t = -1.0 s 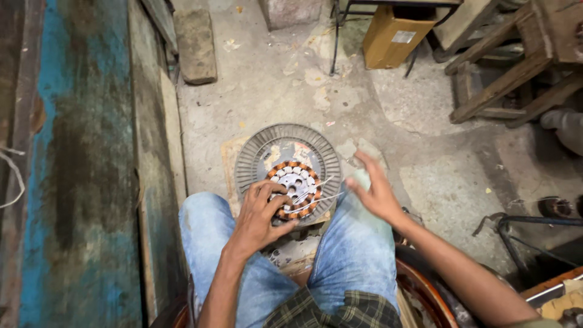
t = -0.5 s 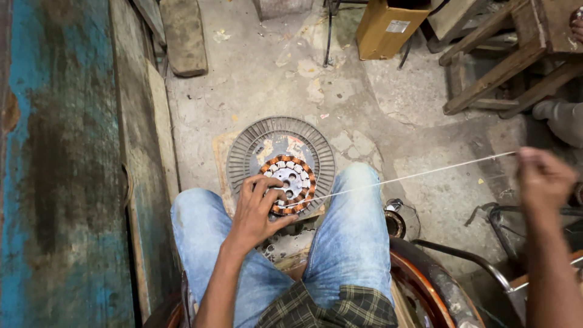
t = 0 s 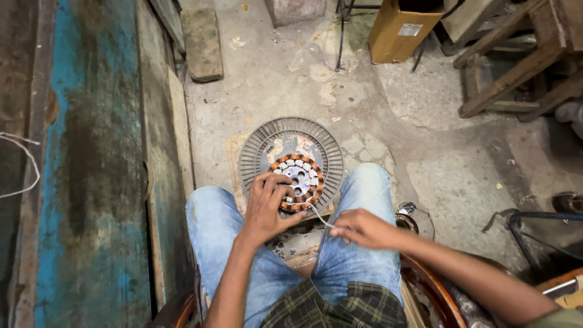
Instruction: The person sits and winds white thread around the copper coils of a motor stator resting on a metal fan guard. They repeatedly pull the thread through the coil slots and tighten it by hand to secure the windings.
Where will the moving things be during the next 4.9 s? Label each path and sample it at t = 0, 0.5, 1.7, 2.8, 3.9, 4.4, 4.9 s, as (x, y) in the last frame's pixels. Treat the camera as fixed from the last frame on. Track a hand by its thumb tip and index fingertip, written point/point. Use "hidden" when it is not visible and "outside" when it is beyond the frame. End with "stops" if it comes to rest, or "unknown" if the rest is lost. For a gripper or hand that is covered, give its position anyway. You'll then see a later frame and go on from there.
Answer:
white thread: (321, 218) (291, 212) (321, 224) (312, 222) (248, 206) (296, 222) (302, 248)
left hand: (301, 213)/(288, 195) (304, 212)/(287, 192) (283, 234)/(286, 229) (290, 277)/(274, 230) (167, 212)/(157, 207) (262, 234)/(267, 231) (296, 256)/(299, 243)
right hand: (332, 232)/(336, 228) (299, 225)/(300, 244) (361, 220)/(355, 221) (321, 255)/(318, 254) (335, 206)/(334, 201) (333, 215)/(329, 210) (320, 243)/(320, 239)

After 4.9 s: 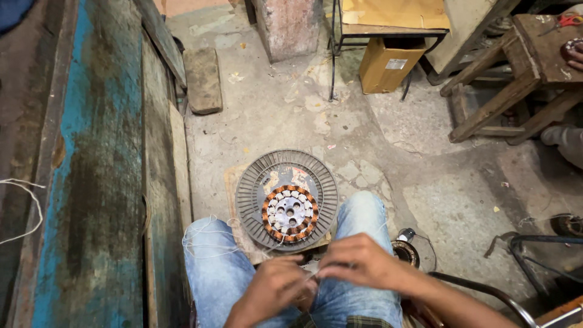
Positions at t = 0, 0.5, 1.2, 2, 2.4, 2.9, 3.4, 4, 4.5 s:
white thread: (308, 277) (304, 264) (303, 264) (347, 256) (345, 263) (220, 248) (216, 246) (215, 245) (224, 239)
left hand: (302, 285)/(305, 271) (296, 275)/(283, 244) (297, 268)/(289, 249) (318, 313)/(313, 315) (319, 295)/(321, 284) (314, 285)/(318, 273) (300, 270)/(302, 258) (296, 263)/(294, 258) (315, 274)/(309, 273)
right hand: (326, 272)/(325, 267) (330, 278)/(327, 273) (328, 274)/(326, 269) (372, 189)/(371, 185) (406, 166)/(397, 163) (321, 280)/(315, 275) (319, 274)/(321, 267) (322, 278)/(322, 270) (329, 268)/(333, 262)

